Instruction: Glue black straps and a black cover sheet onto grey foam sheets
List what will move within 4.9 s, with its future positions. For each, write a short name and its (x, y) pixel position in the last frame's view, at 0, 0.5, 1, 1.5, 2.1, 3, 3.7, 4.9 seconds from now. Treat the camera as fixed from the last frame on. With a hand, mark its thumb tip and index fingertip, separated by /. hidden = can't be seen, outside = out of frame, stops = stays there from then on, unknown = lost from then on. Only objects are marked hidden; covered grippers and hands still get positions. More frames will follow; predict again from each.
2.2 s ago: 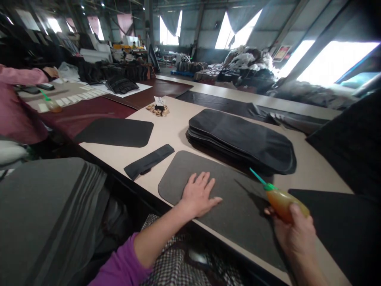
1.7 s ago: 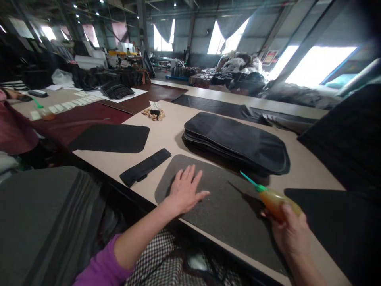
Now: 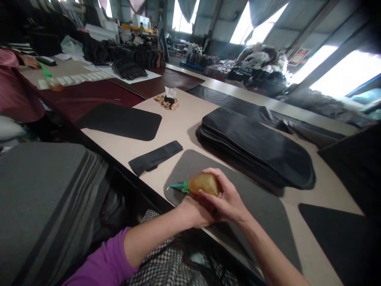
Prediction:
amber glue bottle with green nozzle: (201, 185) (211, 164) (223, 160) (276, 188) (379, 251) (223, 221) outside outside
left hand: (225, 218)/(225, 197) (232, 220)/(226, 195) (233, 220)/(228, 194) (231, 219)/(230, 196) (227, 219)/(230, 198) (194, 188)/(199, 182) (197, 190)/(199, 182) (196, 190)/(196, 181)
right hand: (201, 191)/(203, 173) (208, 167)/(215, 156) (220, 162)/(228, 152) (269, 190)/(281, 179) (365, 247)/outside (215, 226)/(222, 205) outside outside

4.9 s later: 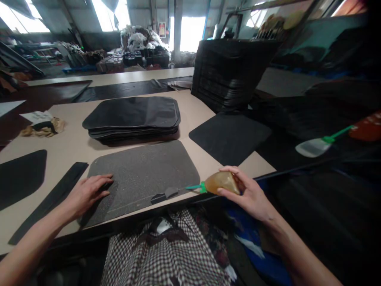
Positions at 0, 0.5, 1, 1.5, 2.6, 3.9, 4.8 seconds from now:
amber glue bottle with green nozzle: (220, 184) (235, 183) (241, 183) (222, 156) (211, 157) (185, 216) (186, 211)
left hand: (110, 193)/(112, 184) (109, 193)/(112, 183) (109, 192)/(112, 183) (122, 189)/(130, 181) (131, 182)/(135, 176) (153, 193)/(154, 194) (138, 208)/(145, 203)
right hand: (218, 190)/(220, 172) (233, 189)/(236, 171) (238, 187)/(242, 173) (218, 162)/(225, 151) (211, 157)/(214, 148) (186, 219)/(193, 199) (186, 214)/(192, 196)

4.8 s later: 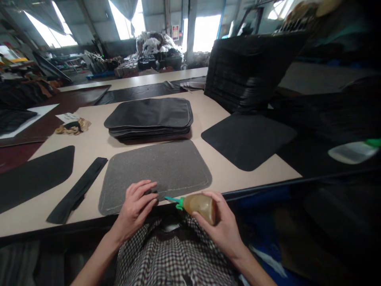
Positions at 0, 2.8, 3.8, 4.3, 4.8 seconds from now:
amber glue bottle with green nozzle: (199, 207) hidden (296, 150) stops
black strap: (79, 189) (76, 188) (172, 197) (177, 197) (175, 181)
left hand: (152, 202)/(159, 198) (55, 189)/(61, 186) (167, 174)/(166, 179) (172, 170)/(174, 171) (172, 144)/(172, 144)
right hand: (198, 212)/(205, 195) (144, 194)/(148, 188) (171, 199)/(163, 203) unknown

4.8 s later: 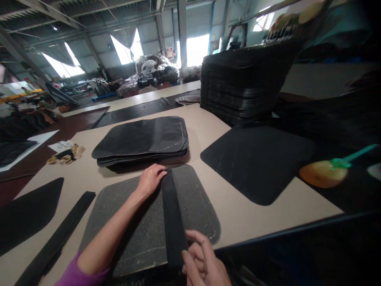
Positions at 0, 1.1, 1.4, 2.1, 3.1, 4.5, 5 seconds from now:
black strap: (173, 218) (177, 206) (176, 204) (175, 213) (176, 217) (177, 218) (182, 208)
left hand: (165, 172)/(166, 171) (168, 180)/(167, 175) (169, 183)/(168, 177) (167, 175)/(167, 173) (179, 193)/(182, 190) (173, 194)/(177, 189) (166, 192)/(173, 185)

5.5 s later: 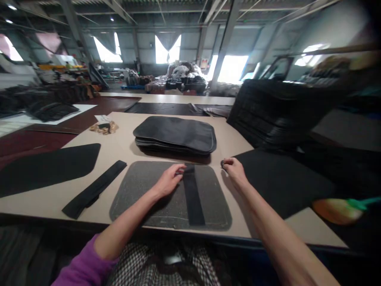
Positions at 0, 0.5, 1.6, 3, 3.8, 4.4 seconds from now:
black strap: (95, 188) (95, 188) (95, 188) (107, 180) (152, 226) (152, 196)
left hand: (183, 177)/(188, 168) (187, 171)/(190, 168) (203, 223)/(204, 226) (102, 182)/(104, 182) (131, 218)/(138, 197) (153, 163)/(150, 164)
right hand: (227, 166)/(225, 163) (214, 207)/(206, 200) (244, 237)/(232, 229) unknown

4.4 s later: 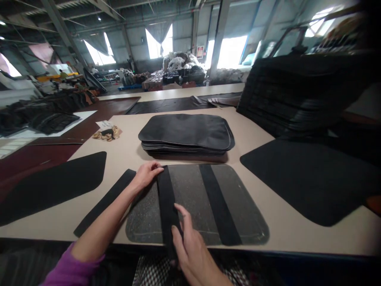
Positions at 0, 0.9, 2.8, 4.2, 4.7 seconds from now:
black strap: (168, 208) (160, 203) (187, 194) stops
black cover sheet: (307, 178) (307, 178) (307, 178) (313, 173) (315, 172)
left hand: (163, 169)/(160, 171) (166, 167)/(166, 167) (181, 171)/(178, 166) (304, 191)/(287, 186) (302, 194)/(286, 189)
right hand: (175, 227)/(173, 207) (159, 223)/(163, 223) (320, 220)/(321, 212) (347, 203)/(341, 216) (347, 206)/(351, 218)

